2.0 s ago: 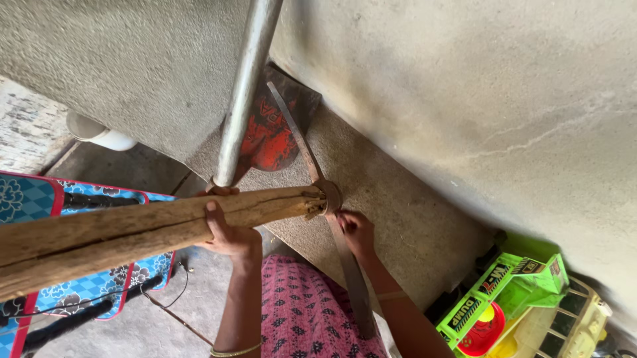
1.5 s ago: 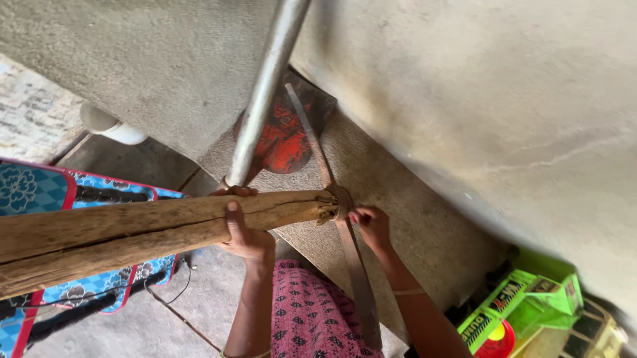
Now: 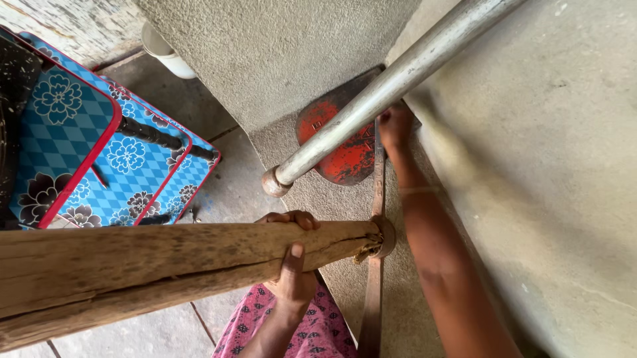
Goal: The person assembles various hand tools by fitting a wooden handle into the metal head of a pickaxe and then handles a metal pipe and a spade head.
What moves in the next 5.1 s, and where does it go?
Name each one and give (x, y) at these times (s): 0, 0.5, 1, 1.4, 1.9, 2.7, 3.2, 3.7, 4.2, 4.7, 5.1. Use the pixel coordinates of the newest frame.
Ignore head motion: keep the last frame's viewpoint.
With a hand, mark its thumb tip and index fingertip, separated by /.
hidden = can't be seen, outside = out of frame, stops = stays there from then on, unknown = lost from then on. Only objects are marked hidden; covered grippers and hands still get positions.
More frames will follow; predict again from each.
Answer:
pickaxe with wooden handle: (244, 255) (245, 260) (234, 263) (241, 261) (234, 247) (263, 250) (267, 257) (268, 255) (278, 255) (263, 244) (270, 240)
small red scrubbing piece: (383, 117) (379, 211) (392, 249) (386, 240) (372, 281) (372, 272) outside (375, 309) outside (377, 327) (375, 285)
left hand: (301, 245)/(285, 218) (301, 250)/(284, 224) (282, 251)/(277, 231) (293, 253)/(277, 235) (289, 239)/(279, 223) (309, 244)/(305, 236) (312, 250)/(306, 235) (314, 248)/(310, 228) (321, 246)/(307, 225) (313, 239)/(302, 219) (320, 233)/(310, 225)
right hand: (382, 111)/(380, 115) (380, 203)/(377, 208) (390, 255)/(386, 246) (378, 234)/(376, 229) (376, 283)/(374, 279) (371, 276)/(372, 272) outside/(374, 357) (374, 309)/(374, 308) outside (374, 326)/(375, 334) (370, 287)/(372, 288)

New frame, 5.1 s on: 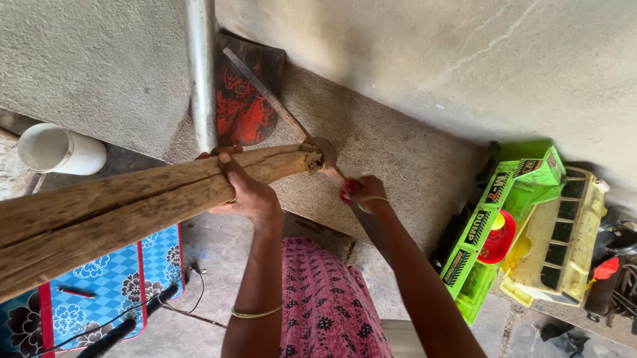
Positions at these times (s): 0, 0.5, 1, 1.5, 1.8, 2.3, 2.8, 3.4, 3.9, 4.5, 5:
pickaxe with wooden handle: (189, 188) (191, 188) (194, 191) (197, 195) (191, 197) (187, 210) (178, 201) (182, 209) (174, 218) stops
small red scrubbing piece: (347, 189) (381, 237) hidden hidden hidden (329, 175) (308, 140) (312, 144) (323, 146) (316, 151) (319, 152)
left hand: (222, 154)/(215, 158) (226, 153)/(219, 152) (228, 156)/(225, 157) (225, 159)/(228, 157) (223, 163)/(226, 164) (227, 169)/(207, 171) (219, 162)/(198, 164) (216, 172)/(197, 169) (211, 177)/(197, 175) stops
right hand: (345, 193)/(348, 193) (383, 236)/(382, 229) (366, 230)/(363, 227) (348, 203)/(341, 202) (373, 230)/(364, 226) (336, 175)/(332, 172) (312, 137)/(305, 136) (308, 137)/(310, 139) (318, 143)/(314, 143) (322, 152)/(320, 146) (321, 152)/(318, 144)

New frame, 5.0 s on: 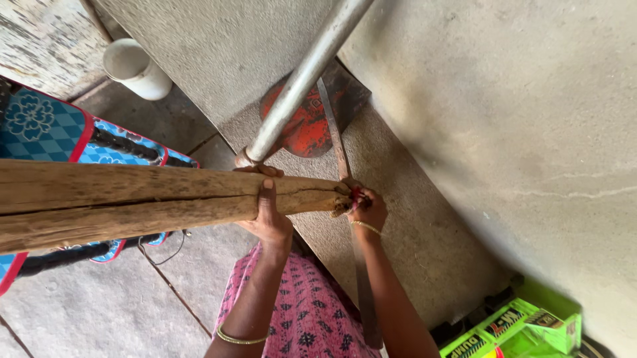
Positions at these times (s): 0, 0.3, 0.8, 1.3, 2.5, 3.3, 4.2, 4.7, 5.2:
pickaxe with wooden handle: (219, 197) (215, 199) (208, 199) (213, 200) (243, 190) (230, 186) stops
small red scrubbing piece: (357, 196) (353, 191) (315, 184) (366, 176) (375, 208) (354, 184) (359, 209) (369, 200) (352, 218)
left hand: (269, 180)/(260, 171) (266, 182)/(258, 174) (265, 181)/(251, 173) (268, 181)/(256, 173) (279, 175)/(267, 162) (275, 171)/(265, 161) stops
right hand: (359, 197)/(360, 189) (356, 189)/(348, 182) (309, 181)/(304, 170) (364, 179)/(359, 173) (370, 210)/(370, 205) (355, 183)/(350, 181) (363, 205)/(364, 202) (365, 195)/(364, 196) (355, 218)/(352, 219)

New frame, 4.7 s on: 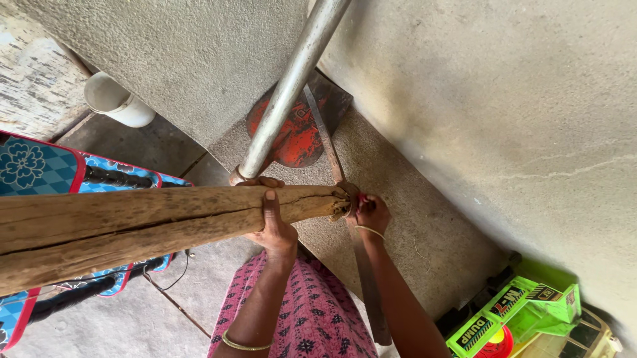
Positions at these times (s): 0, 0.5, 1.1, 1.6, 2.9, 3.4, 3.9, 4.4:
pickaxe with wooden handle: (224, 212) (224, 212) (230, 212) (231, 210) (235, 211) (213, 217) (209, 228) (203, 227)
small red scrubbing piece: (365, 203) (352, 223) (354, 232) (366, 253) (346, 175) (330, 124) (350, 164) hidden
left hand: (271, 191)/(257, 183) (271, 190)/(257, 183) (273, 190)/(257, 184) (275, 191)/(260, 182) (281, 194)/(267, 181) (268, 195)/(246, 183) (258, 204)/(242, 192) (252, 204)/(239, 194)
right hand: (361, 198)/(360, 199) (354, 223)/(351, 224) (353, 243)/(350, 240) (364, 252)/(365, 252) (351, 177)/(349, 172) (336, 123)/(334, 119) (351, 165)/(351, 163) (327, 90)/(333, 90)

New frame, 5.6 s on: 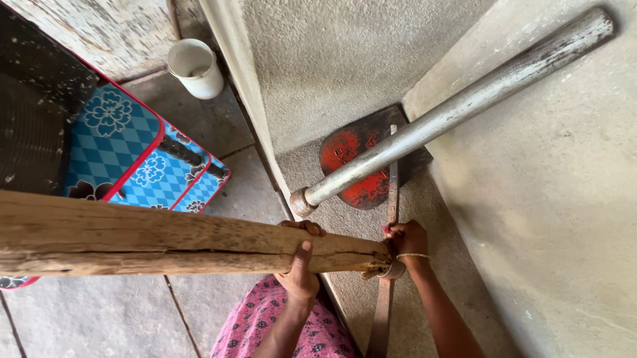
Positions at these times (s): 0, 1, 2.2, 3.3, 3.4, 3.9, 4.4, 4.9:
pickaxe with wooden handle: (254, 248) (345, 157) (586, 230) (564, 238) (563, 238) (553, 245) (556, 247) (563, 249)
small red scrubbing piece: (388, 231) (399, 255) (454, 303) (417, 287) (420, 285) (479, 355) (469, 334) (424, 288)
left hand: (309, 243)/(301, 229) (413, 250)/(408, 250) (577, 280)/(581, 214) (563, 278)/(552, 229) (573, 279)/(560, 233) (570, 276)/(556, 239) (579, 279)/(561, 242) (563, 292)/(554, 240)
right hand: (392, 230)/(391, 228) (393, 254)/(394, 254) (456, 308)/(458, 300) (419, 294)/(419, 285) (419, 292)/(418, 281) (485, 356)/(478, 348) (462, 339)/(462, 321) (424, 285)/(428, 283)

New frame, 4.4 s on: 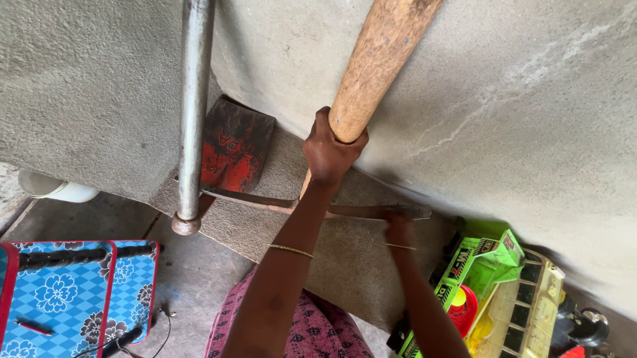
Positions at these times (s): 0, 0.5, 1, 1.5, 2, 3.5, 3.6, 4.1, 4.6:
red-bladed spade with metal pipe handle: (191, 144) (191, 144) (183, 120) (200, 126) (197, 136) (331, 281) (350, 285) (374, 268) (376, 258)
small red scrubbing piece: (394, 214) (341, 210) (318, 205) (317, 189) (319, 164) hidden hidden hidden hidden
left hand: (363, 126)/(334, 111) (364, 143)/(337, 112) (217, 120)/(173, 102) (211, 155)/(199, 147) (195, 173)/(182, 163) (288, 315)/(295, 286) (308, 313)/(314, 287) (329, 286)/(338, 262) (335, 276)/(344, 250)
right hand: (392, 222)/(384, 210) (339, 207)/(341, 204) (307, 204)/(314, 199) (313, 181)/(315, 179) (303, 165)/(333, 146) (430, 273)/(434, 257) (444, 284)/(447, 268) (434, 281)/(443, 265) (436, 269)/(441, 260)

